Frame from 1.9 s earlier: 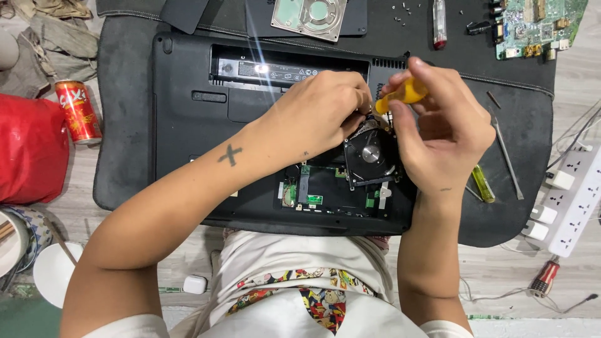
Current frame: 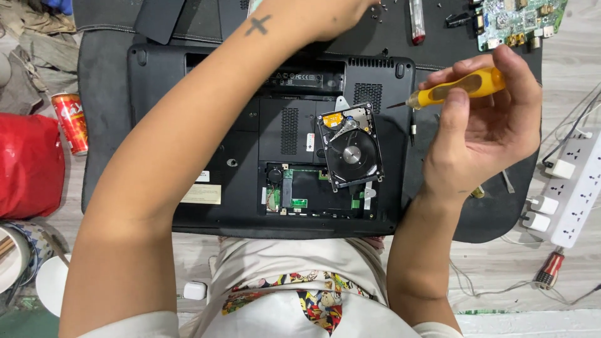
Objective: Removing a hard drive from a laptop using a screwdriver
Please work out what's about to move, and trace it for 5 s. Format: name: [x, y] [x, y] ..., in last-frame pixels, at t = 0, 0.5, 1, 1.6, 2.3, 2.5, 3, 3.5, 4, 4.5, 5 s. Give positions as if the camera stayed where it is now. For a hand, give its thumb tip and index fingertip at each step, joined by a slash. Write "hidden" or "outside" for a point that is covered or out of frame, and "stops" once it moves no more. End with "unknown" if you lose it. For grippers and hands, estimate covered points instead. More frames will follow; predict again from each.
yellow-handled screwdriver: [455, 89] [372, 116] [360, 106] [342, 110] [333, 112] [329, 102] [342, 96] [344, 102] [361, 102] [348, 96] [376, 72]
right hand: [462, 84]/[500, 52] [365, 117]/[391, 90] [351, 106]/[369, 81] [329, 112]/[343, 90] [333, 119]/[317, 101] [315, 110]/[309, 83] [342, 100]/[330, 73] [362, 94]/[337, 84] [329, 123]/[340, 60] [348, 102]/[341, 79] [374, 73]/[385, 21]

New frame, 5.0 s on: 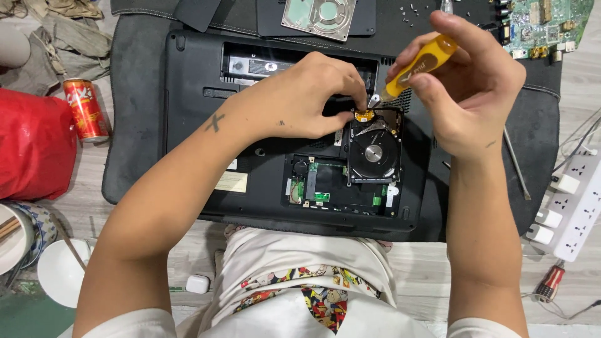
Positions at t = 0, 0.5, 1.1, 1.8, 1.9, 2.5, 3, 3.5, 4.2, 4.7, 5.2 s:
yellow-handled screwdriver: [418, 68] [433, 61] [442, 59] [530, 27] [532, 28] [483, 39] [382, 127] [378, 123] [388, 123] [400, 114] [440, 93]
left hand: [349, 114]/[362, 112] [333, 108]/[340, 116] [341, 115]/[355, 119] [375, 19]/[378, 20] [378, 16]/[378, 19] [353, 75]/[354, 77] [342, 143]/[339, 112] [342, 135]/[340, 108] [346, 139]/[340, 110] [345, 139]/[344, 109] [356, 145]/[359, 104]
right hand: [414, 70]/[434, 18] [428, 62]/[454, 9] [433, 60]/[459, 9] [566, 14]/outside [565, 15]/outside [483, 32]/[515, 1] [362, 135]/[371, 125] [360, 121]/[362, 123] [367, 126]/[367, 125] [376, 117]/[376, 116] [416, 88]/[404, 85]

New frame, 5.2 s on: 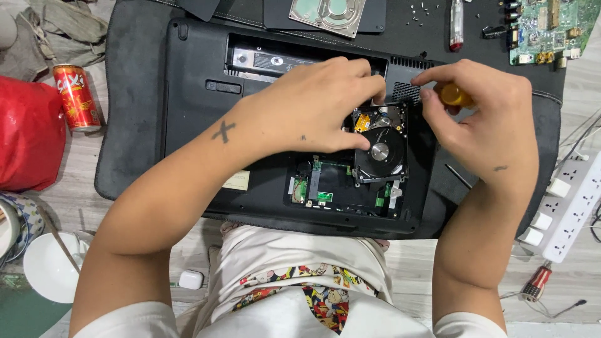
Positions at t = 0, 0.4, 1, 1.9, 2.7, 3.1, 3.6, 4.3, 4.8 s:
yellow-handled screwdriver: [454, 95] [424, 114] [429, 114] [422, 146] [423, 173] [433, 188] [448, 233] [434, 209] [413, 193]
opened hard drive: [380, 144] [383, 145] [382, 144] [380, 145] [382, 144] [385, 143] [399, 173] [383, 151] [368, 138]
left hand: [364, 145]/[370, 103] [371, 116]/[359, 113] [381, 101]/[376, 103] [374, 94]/[379, 93] [372, 95]/[378, 96] [385, 90]/[388, 91] [412, 114]/[409, 111] [392, 90]/[391, 92] [366, 90]/[372, 87]
right hand: [429, 89]/[417, 85] [401, 120]/[393, 99] [405, 118]/[400, 94] [391, 137]/[380, 123] [386, 182]/[403, 122] [389, 172]/[416, 140] [396, 204]/[437, 193] [388, 193]/[443, 146] [370, 176]/[415, 126]

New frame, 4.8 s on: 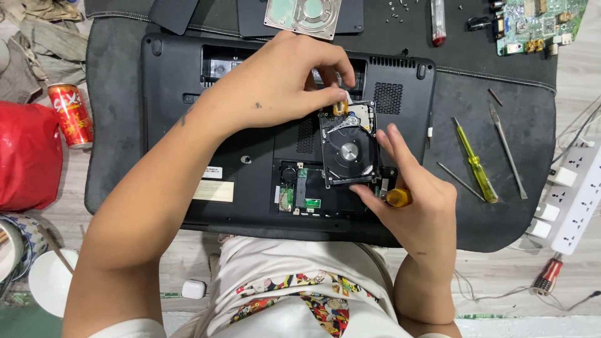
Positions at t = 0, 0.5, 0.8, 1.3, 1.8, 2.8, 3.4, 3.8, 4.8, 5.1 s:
yellow-handled screwdriver: [398, 197] [505, 170] [466, 150] [477, 155] [452, 150] stops
thin metal rod tool: [460, 181] [460, 181] [460, 181] [460, 181] [460, 181] [452, 182] [466, 153] [416, 99] [494, 128] [490, 135]
left hand: [341, 95]/[348, 93] [338, 115]/[324, 121] [344, 112]/[349, 103] [328, 95]/[321, 112] [325, 97]/[321, 112] [194, 280]/[194, 284] unknown
right hand: [356, 181]/[394, 129] [491, 167]/[519, 134] [468, 149]/[496, 138] [473, 154]/[492, 163] [509, 173]/[510, 181] [463, 204]/[468, 197] [494, 196]/[488, 190] [431, 135]/[424, 119] [513, 138]/[511, 138] [491, 156]/[496, 152]

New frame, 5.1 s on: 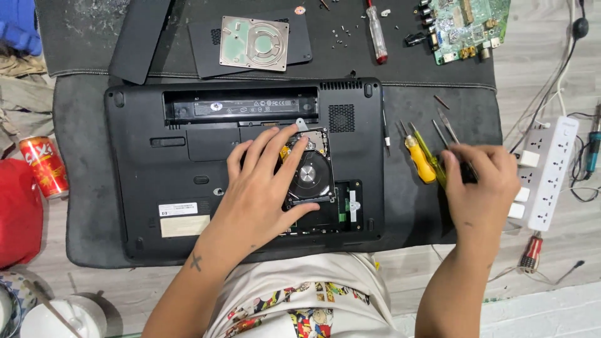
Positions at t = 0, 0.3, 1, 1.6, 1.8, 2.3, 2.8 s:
translucent yellow-green screwdriver: [430, 158] [435, 165] [376, 158] [341, 146] [350, 142] [355, 138] [356, 137]
right hand: [448, 151]/[452, 148] [438, 169]/[443, 161] [377, 165]/[364, 148] [372, 154]/[360, 153] [379, 149]/[353, 137] [375, 145]/[354, 132] [371, 137]/[351, 127]

